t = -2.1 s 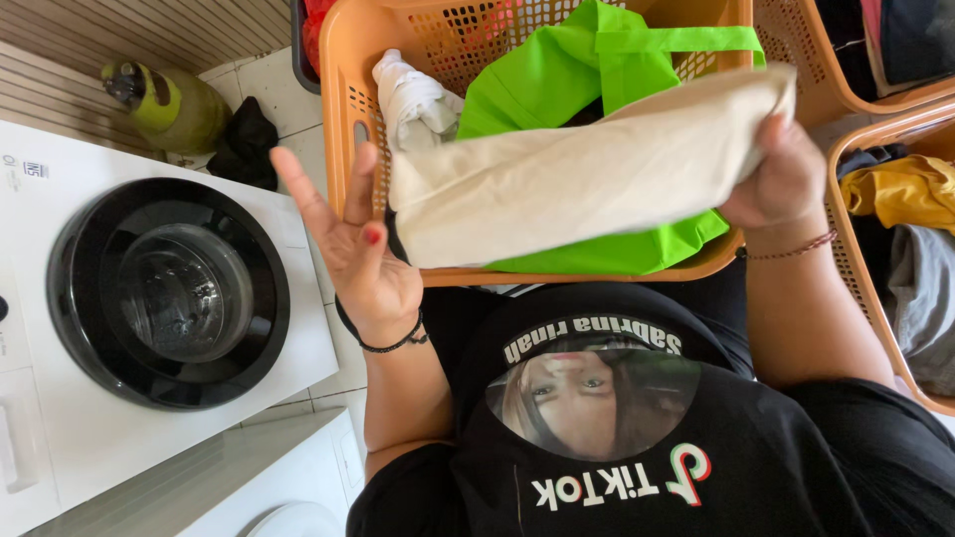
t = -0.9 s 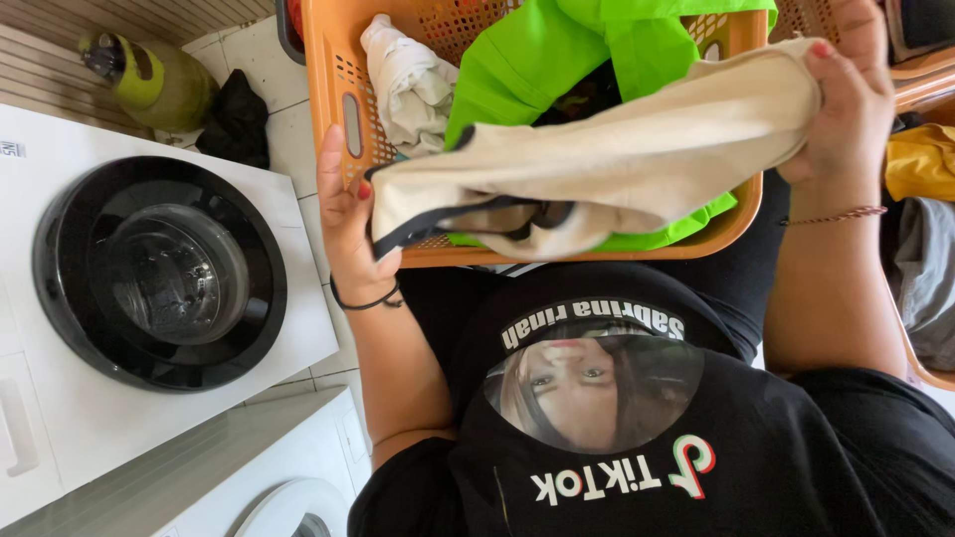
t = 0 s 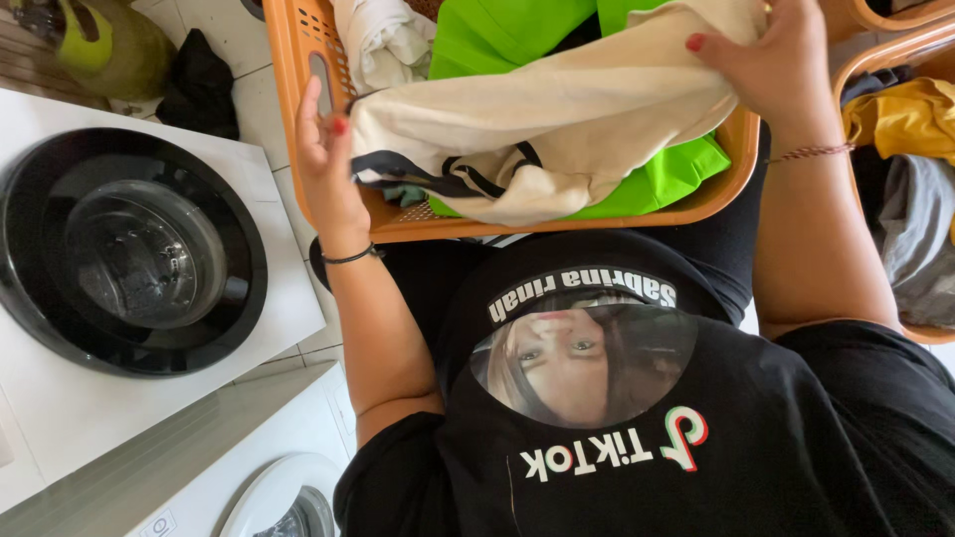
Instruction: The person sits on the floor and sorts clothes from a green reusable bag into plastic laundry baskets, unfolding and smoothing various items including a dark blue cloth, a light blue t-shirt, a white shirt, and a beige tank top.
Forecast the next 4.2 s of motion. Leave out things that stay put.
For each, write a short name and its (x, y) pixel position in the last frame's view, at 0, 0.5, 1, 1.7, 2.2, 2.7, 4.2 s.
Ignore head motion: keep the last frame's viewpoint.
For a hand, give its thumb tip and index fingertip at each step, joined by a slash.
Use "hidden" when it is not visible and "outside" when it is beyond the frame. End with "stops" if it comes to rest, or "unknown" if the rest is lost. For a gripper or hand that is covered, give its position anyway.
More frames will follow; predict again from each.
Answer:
beige tank top with black trim: (555, 119) (566, 107) (564, 102) (615, 130) (639, 136) (641, 114) (487, 110)
left hand: (351, 119)/(310, 78) (530, 173)/(509, 146) (480, 157)/(484, 142) (488, 202)/(485, 192) (539, 238)/(541, 220) (424, 199)/(424, 189) (313, 129)/(278, 112)
right hand: (708, 34)/(723, 0) (724, 62)/(751, 49) (675, 98)/(684, 103) (827, 6)/outside (864, 51)/(836, 83) (891, 17)/(864, 22) (664, 156)/(675, 101)

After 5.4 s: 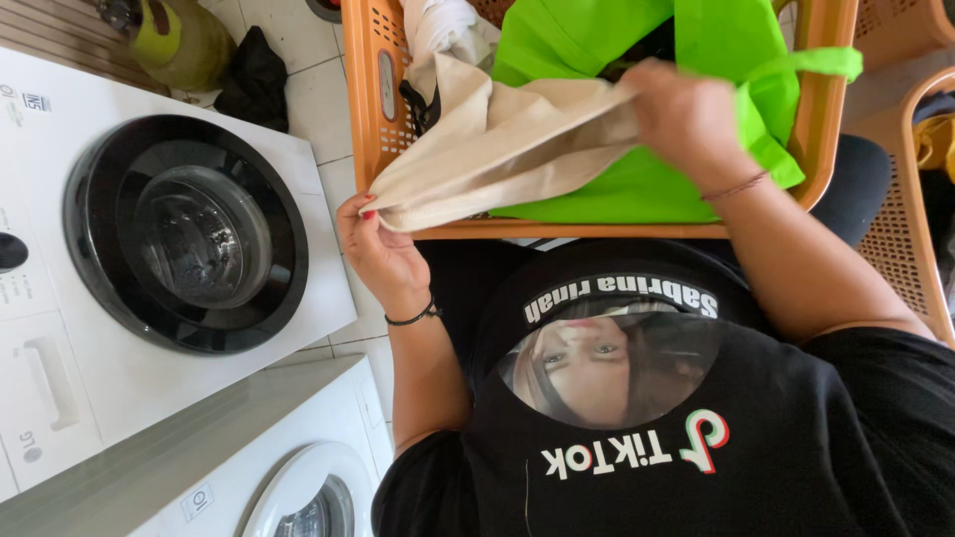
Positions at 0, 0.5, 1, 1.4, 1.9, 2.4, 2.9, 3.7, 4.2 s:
beige tank top with black trim: (500, 146) (533, 108) (572, 165) (596, 186) (586, 185) (611, 122) (629, 108) (401, 155) (445, 154)
left hand: (370, 211)/(368, 198) (335, 171)/(328, 156) (381, 257)/(378, 250) (477, 210)/(483, 194) (467, 157)/(452, 132) (401, 142)/(382, 122) (445, 202)/(419, 170) (416, 205)/(356, 179) (437, 196)/(396, 157)
right hand: (644, 102)/(638, 90) (757, 1)/outside (819, 176)/(782, 180) (708, 175)/(699, 167) (657, 126)/(649, 88) (770, 105)/outside (673, 66)/(675, 24) (449, 183)/(417, 151) (563, 131)/(566, 124)

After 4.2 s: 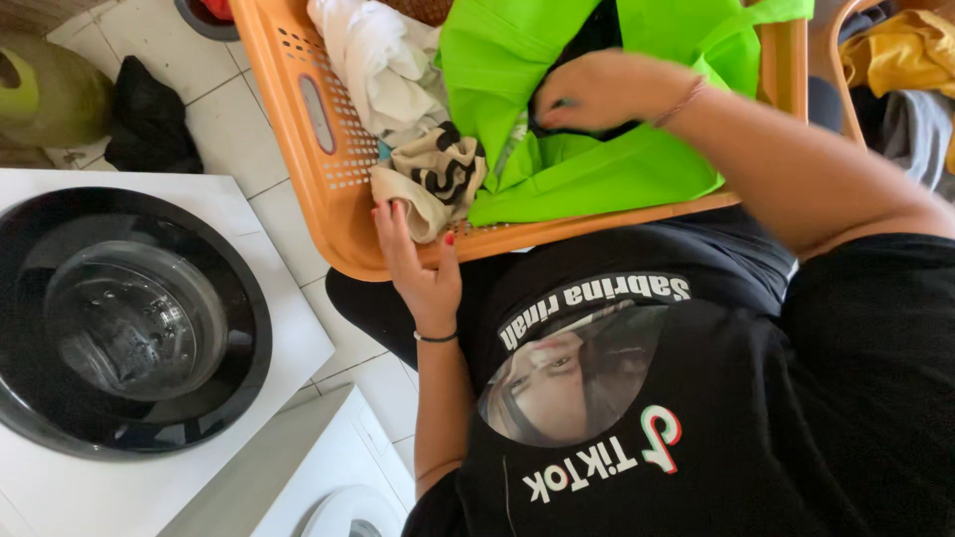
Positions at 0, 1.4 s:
left hand: (452, 231)/(399, 201) (582, 217)/(567, 180)
right hand: (554, 132)/(552, 122) outside

